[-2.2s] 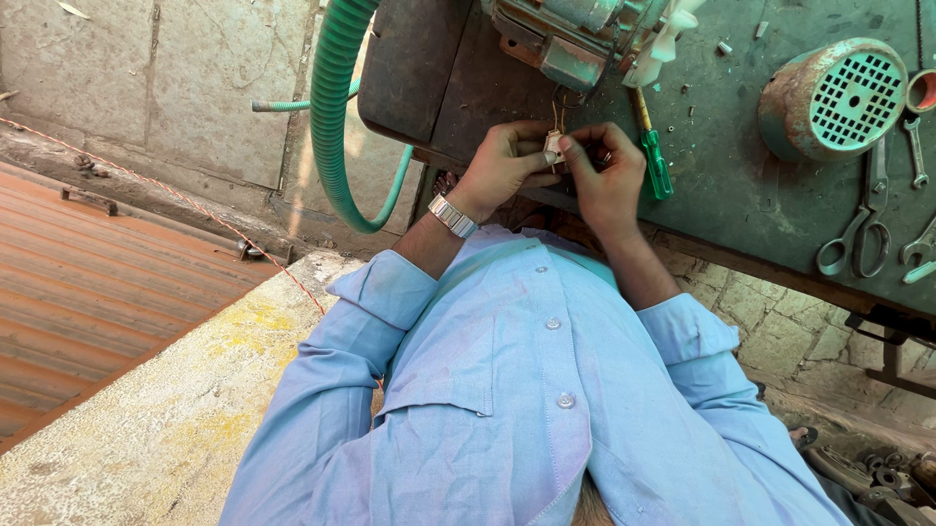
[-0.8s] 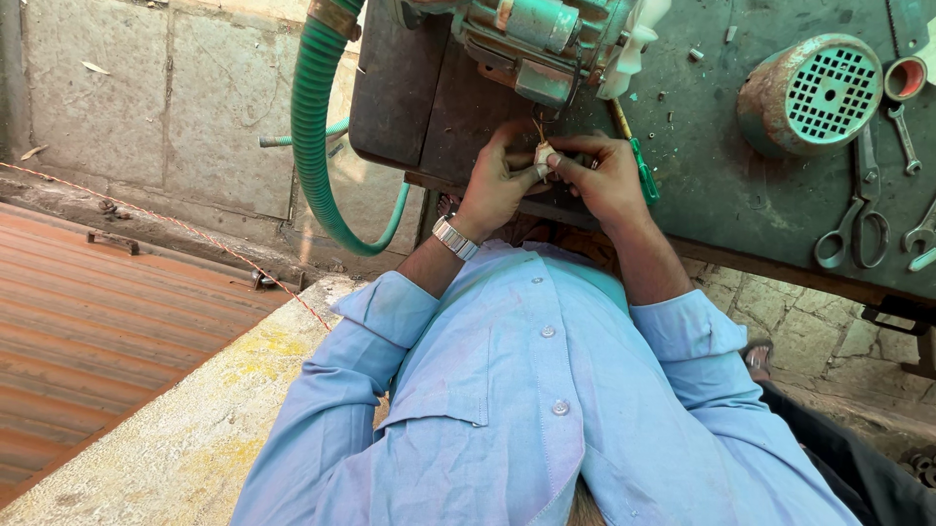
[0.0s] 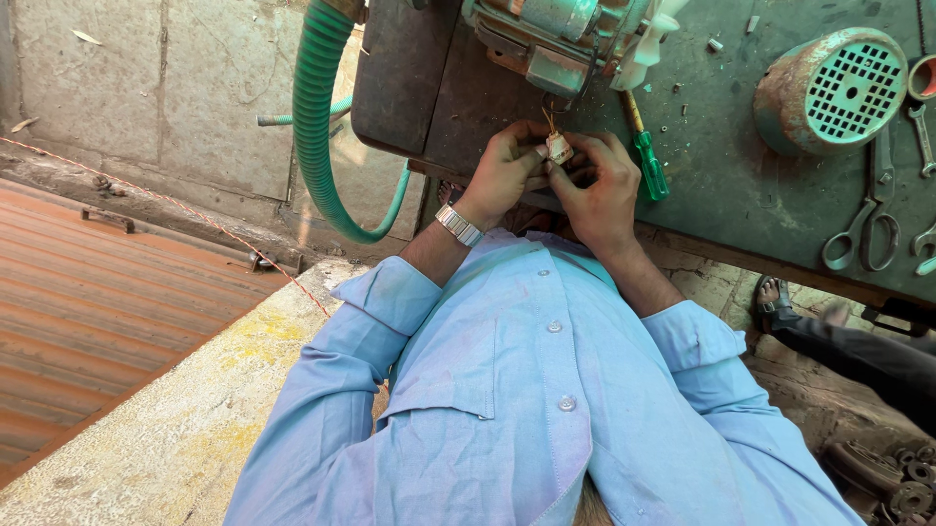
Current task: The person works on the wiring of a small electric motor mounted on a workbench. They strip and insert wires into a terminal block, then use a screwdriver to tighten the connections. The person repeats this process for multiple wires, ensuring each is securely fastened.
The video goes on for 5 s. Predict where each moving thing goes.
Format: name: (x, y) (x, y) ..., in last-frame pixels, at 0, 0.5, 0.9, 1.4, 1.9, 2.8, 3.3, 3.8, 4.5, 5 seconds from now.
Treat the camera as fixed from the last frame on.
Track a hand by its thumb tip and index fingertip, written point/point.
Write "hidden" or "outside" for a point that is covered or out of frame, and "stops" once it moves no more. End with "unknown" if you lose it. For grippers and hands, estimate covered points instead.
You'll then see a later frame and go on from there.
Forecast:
left hand: (545, 146)/(554, 133) (545, 148)/(551, 133) (554, 151)/(550, 138) (545, 136)/(555, 135) (545, 133)/(556, 134) (545, 128)/(553, 138) (545, 127)/(550, 138) (547, 126)/(550, 136) (545, 130)/(547, 123) (541, 166)/(558, 128)
right hand: (552, 165)/(564, 134) (548, 163)/(562, 134) (547, 170)/(557, 135) (579, 166)/(582, 156) (564, 167)/(565, 160) (550, 171)/(552, 156) (553, 171)/(559, 160) (552, 167)/(556, 158) (550, 163)/(548, 152) (555, 162)/(558, 155)

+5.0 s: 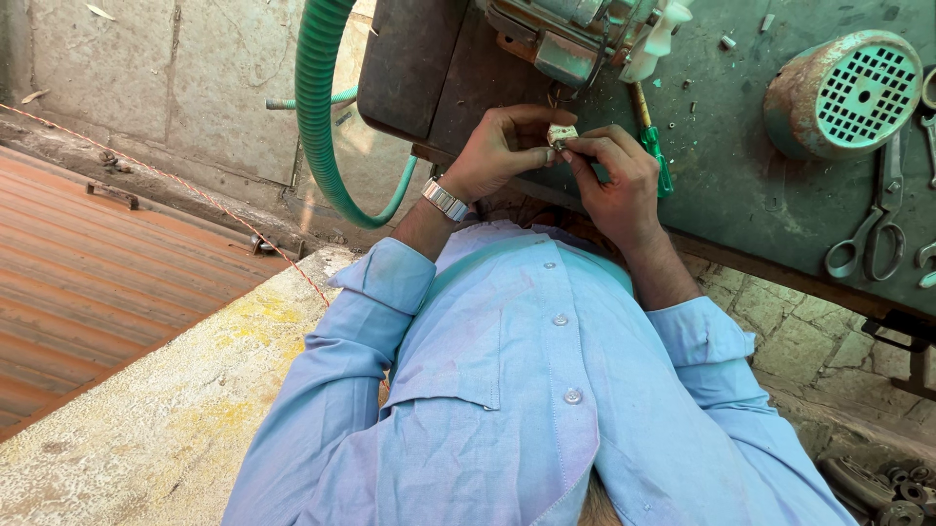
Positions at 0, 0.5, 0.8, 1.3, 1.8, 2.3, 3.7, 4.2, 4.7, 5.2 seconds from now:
left hand: (552, 155)/(570, 118) (557, 154)/(573, 120) (554, 153)/(574, 118) (556, 154)/(574, 119) (560, 152)/(574, 111) (558, 155)/(570, 112) (557, 145)/(570, 117) (561, 139)/(572, 109) (554, 140)/(569, 112) (548, 141)/(560, 122)
right hand: (566, 151)/(570, 144) (570, 148)/(566, 142) (575, 148)/(564, 136) (574, 147)/(563, 138) (577, 141)/(571, 131) (574, 146)/(570, 139) (567, 148)/(583, 124) (568, 139)/(581, 122) (563, 140)/(578, 128) (572, 149)/(577, 138)

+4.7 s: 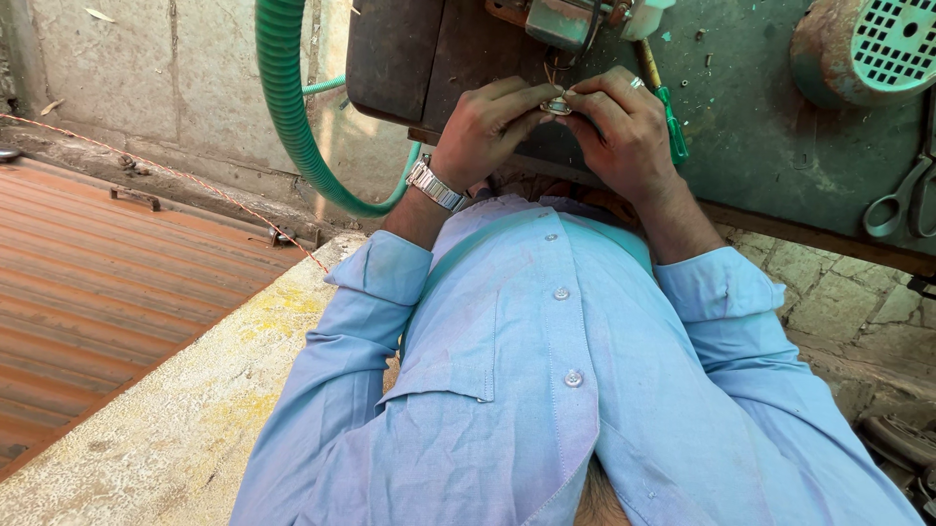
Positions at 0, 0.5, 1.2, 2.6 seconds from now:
white plastic plug cover: (556, 102) (557, 104) (562, 108) (604, 96)
left hand: (546, 117)/(559, 85) (540, 118)/(551, 96) (547, 111)/(548, 102) (547, 106)/(552, 91)
right hand: (556, 116)/(570, 102) (566, 125)/(570, 112) (549, 130)/(574, 112) (594, 114)/(615, 90)

